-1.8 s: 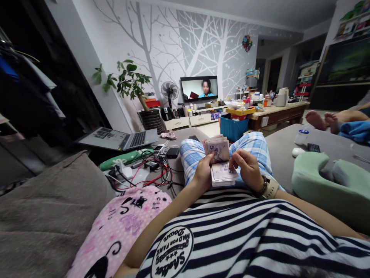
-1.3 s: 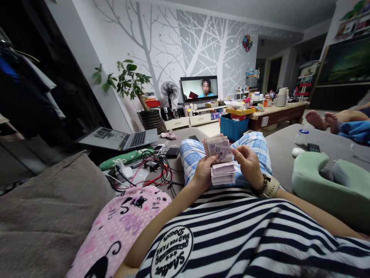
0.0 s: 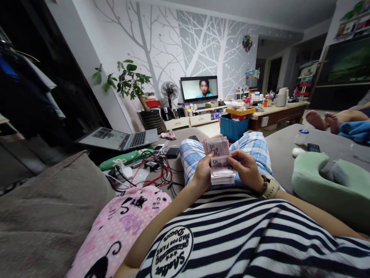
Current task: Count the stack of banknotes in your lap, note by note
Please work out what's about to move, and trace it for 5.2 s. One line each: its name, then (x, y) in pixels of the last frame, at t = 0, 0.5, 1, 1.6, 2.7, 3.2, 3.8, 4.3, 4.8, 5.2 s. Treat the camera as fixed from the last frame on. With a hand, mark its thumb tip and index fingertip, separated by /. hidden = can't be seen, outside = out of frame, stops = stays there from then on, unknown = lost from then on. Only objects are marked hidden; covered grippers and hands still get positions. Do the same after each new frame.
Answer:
left hand: (216, 148)/(224, 148) (216, 148)/(224, 148) (216, 149)/(223, 147) (219, 155)/(221, 154) (219, 152)/(223, 152) (220, 153)/(223, 153) (219, 152)/(223, 152) (219, 151)/(224, 151) (217, 149)/(224, 148) (219, 155)/(222, 155)
right hand: (228, 159)/(228, 162) (228, 158)/(229, 164) (229, 156)/(228, 162) (233, 150)/(234, 159) (230, 157)/(232, 163) (230, 157)/(231, 162) (230, 156)/(231, 162) (230, 156)/(231, 163) (234, 154)/(232, 167) (232, 151)/(235, 159)

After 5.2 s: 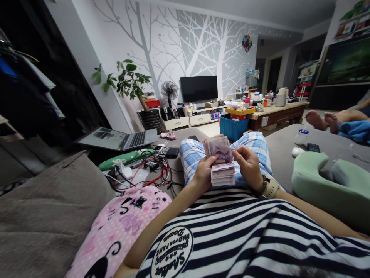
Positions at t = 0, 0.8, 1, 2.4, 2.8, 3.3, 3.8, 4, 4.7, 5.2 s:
left hand: (219, 155)/(222, 155) (218, 151)/(222, 151) (218, 151)/(222, 151) (217, 147)/(225, 150) (217, 148)/(224, 149) (217, 149)/(222, 148) (218, 155)/(221, 154) (220, 156)/(222, 154) (217, 150)/(223, 149) (218, 149)/(225, 149)
right hand: (232, 151)/(235, 159) (230, 154)/(234, 162) (230, 154)/(233, 162) (229, 158)/(228, 161) (229, 158)/(228, 161) (230, 158)/(230, 164) (231, 151)/(233, 158) (231, 151)/(234, 159) (230, 155)/(234, 162) (229, 158)/(228, 162)

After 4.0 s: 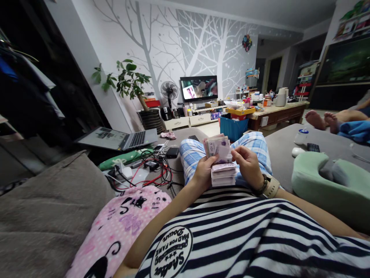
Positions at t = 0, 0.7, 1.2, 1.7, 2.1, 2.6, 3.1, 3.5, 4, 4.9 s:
left hand: (220, 155)/(222, 154) (217, 149)/(223, 148) (218, 149)/(225, 149) (216, 149)/(224, 148) (215, 151)/(220, 147) (217, 153)/(219, 149) (222, 156)/(222, 152) (218, 149)/(223, 148) (218, 150)/(223, 150) (217, 151)/(219, 148)
right hand: (231, 150)/(234, 159) (231, 154)/(234, 162) (229, 158)/(228, 161) (229, 159)/(229, 165) (229, 159)/(230, 168) (231, 156)/(234, 166) (232, 151)/(234, 159) (231, 153)/(234, 162) stops

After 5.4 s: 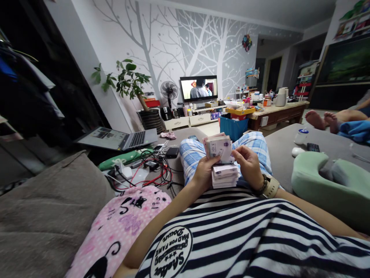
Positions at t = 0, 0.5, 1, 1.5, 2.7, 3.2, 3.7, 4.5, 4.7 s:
left hand: (223, 156)/(224, 154) (217, 149)/(223, 148) (218, 149)/(223, 149) (218, 149)/(223, 149) (220, 153)/(221, 151) (221, 151)/(223, 152) (218, 149)/(222, 150) stops
right hand: (232, 151)/(234, 158) (231, 154)/(234, 162) (231, 155)/(231, 161) (231, 155)/(232, 162) (231, 152)/(236, 158) (232, 151)/(236, 160) (231, 155)/(232, 162) (230, 157)/(231, 164) (230, 158)/(231, 165)

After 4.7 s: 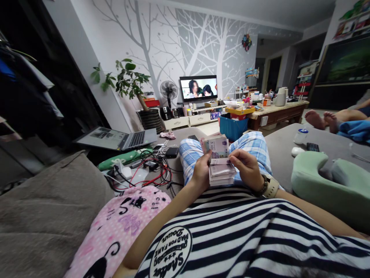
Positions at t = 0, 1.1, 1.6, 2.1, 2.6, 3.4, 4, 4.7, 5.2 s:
left hand: (215, 148)/(220, 147) (219, 150)/(220, 151) (217, 149)/(219, 149) (216, 147)/(221, 152) (216, 147)/(220, 149) (221, 155)/(221, 152) (213, 146)/(222, 146) stops
right hand: (230, 157)/(231, 164) (231, 152)/(235, 161) (230, 154)/(231, 159) (228, 156)/(230, 161) (228, 158)/(228, 164) (231, 149)/(234, 155) (232, 152)/(232, 159) (233, 153)/(232, 160) (231, 156)/(231, 162)

